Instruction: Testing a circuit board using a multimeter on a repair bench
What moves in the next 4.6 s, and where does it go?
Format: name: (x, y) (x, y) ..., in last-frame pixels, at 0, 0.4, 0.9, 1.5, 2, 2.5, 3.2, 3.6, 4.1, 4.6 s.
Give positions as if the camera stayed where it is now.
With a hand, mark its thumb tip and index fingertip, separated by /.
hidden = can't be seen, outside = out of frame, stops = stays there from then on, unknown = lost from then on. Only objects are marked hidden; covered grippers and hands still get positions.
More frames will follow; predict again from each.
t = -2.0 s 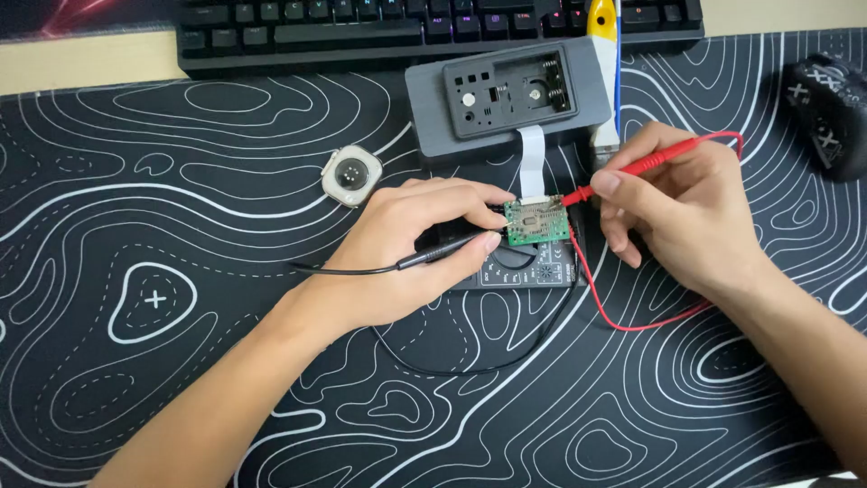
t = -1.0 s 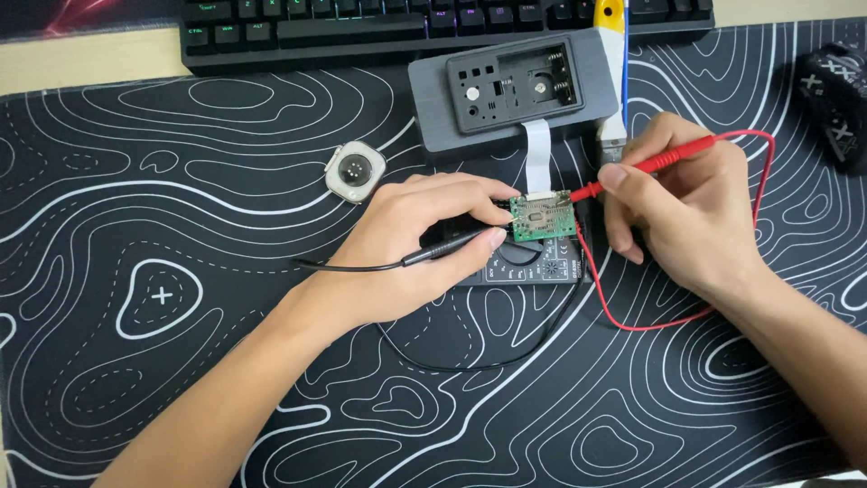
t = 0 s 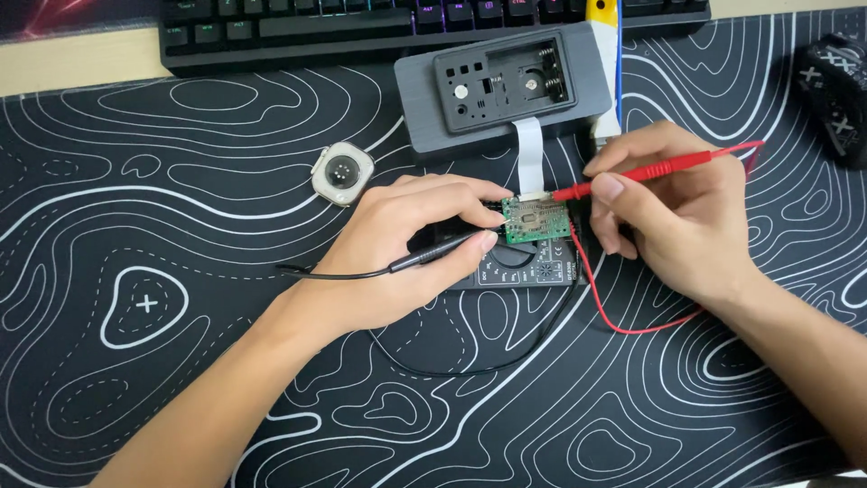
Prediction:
red multimeter probe: (633, 176) (612, 182) (613, 183) (620, 179) (622, 178) (614, 181) (611, 198) (617, 199) (633, 208) (654, 194)
right hand: (598, 177)/(596, 172) (577, 199)/(571, 183) (581, 189)/(579, 190) (589, 185)/(590, 185) (592, 182)/(585, 182) (584, 184)/(576, 185) (578, 203)/(570, 190) (583, 200)/(574, 195) (595, 204)/(591, 197) (616, 189)/(611, 193)

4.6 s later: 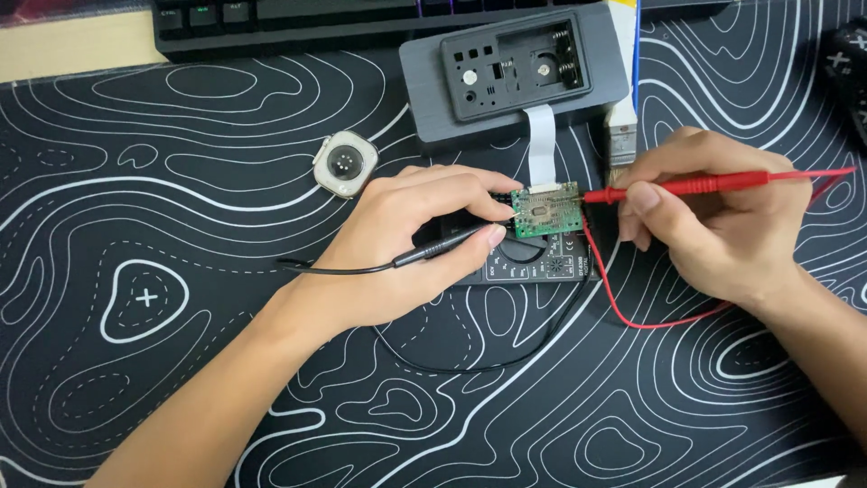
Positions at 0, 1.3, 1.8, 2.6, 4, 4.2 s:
red multimeter probe: (673, 187) (656, 171) (662, 162) (628, 175) (620, 210) (614, 220)
right hand: (633, 181)/(627, 186) (620, 169)/(608, 176) (628, 160)/(621, 174) (598, 180)/(585, 179) (586, 219)/(575, 197) (574, 214)/(558, 204)

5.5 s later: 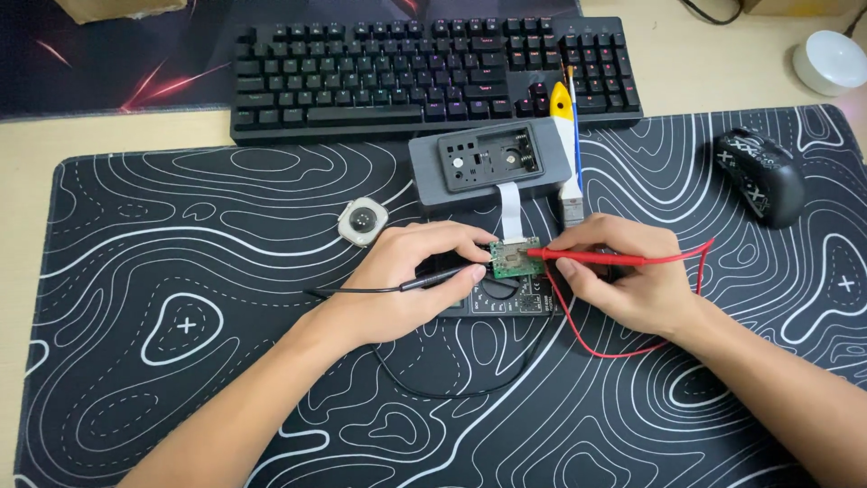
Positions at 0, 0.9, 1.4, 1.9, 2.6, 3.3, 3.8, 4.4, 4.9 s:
red multimeter probe: (585, 256) (597, 233) (603, 230) (597, 231) stops
right hand: (556, 255)/(547, 243) (569, 234)/(562, 239) (574, 230)/(568, 237) (569, 231)/(567, 243) (569, 229)/(569, 243) (565, 234)/(559, 243) (570, 230)/(555, 231) stops

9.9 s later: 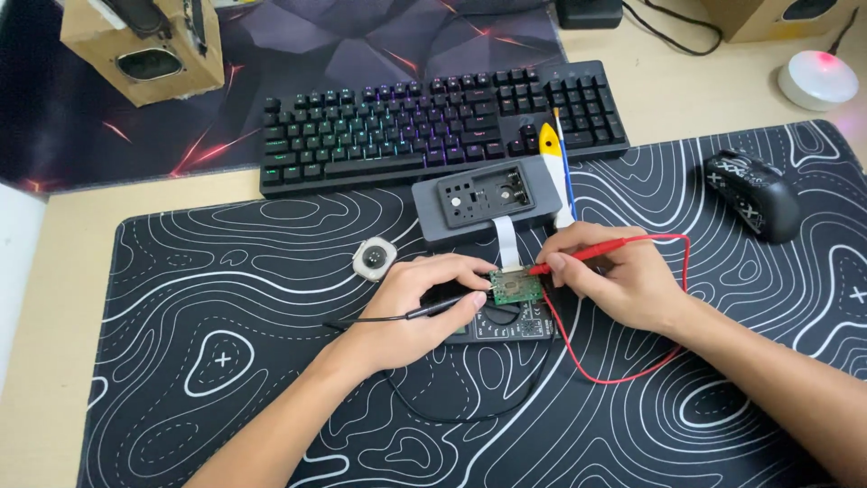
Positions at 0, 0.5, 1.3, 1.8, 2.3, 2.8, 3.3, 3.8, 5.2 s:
red multimeter probe: (580, 256) (575, 260) (576, 263) (579, 262) (580, 261) (579, 261) (585, 256) (571, 261) (567, 280)
right hand: (552, 252)/(542, 259) (549, 254)/(536, 258) (548, 254)/(533, 259) (551, 254)/(537, 262) (555, 252)/(542, 262) (552, 252)/(538, 261) (559, 250)/(546, 258) (547, 257)/(535, 262) (536, 275)/(525, 273)

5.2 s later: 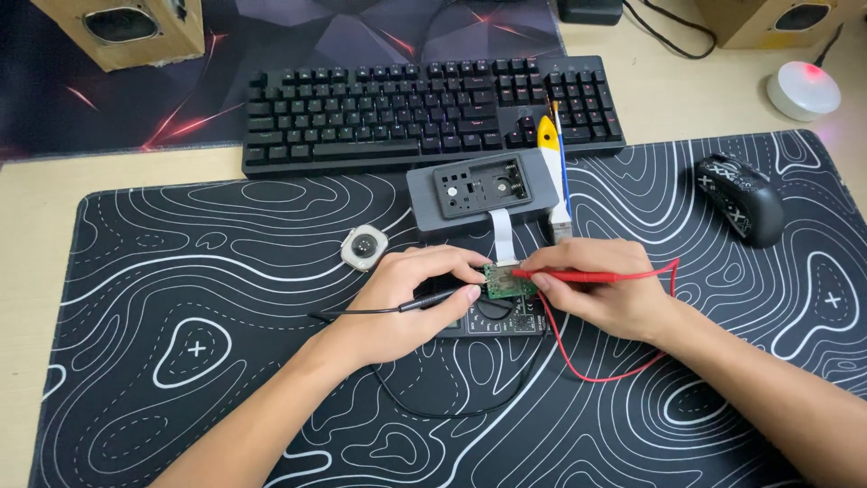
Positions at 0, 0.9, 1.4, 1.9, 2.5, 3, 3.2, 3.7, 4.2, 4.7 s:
red multimeter probe: (564, 275) (551, 283) (550, 284) (560, 272) (567, 266) (565, 264) (575, 259) (565, 261) (563, 271) (557, 274)
right hand: (532, 269)/(521, 266) (516, 279)/(506, 270) (512, 278)/(501, 273) (527, 269)/(519, 265) (530, 262)/(522, 258) (533, 261)/(523, 259) (543, 254)/(532, 254) (534, 259)/(524, 254) (529, 267)/(517, 260) (519, 271)/(508, 262)

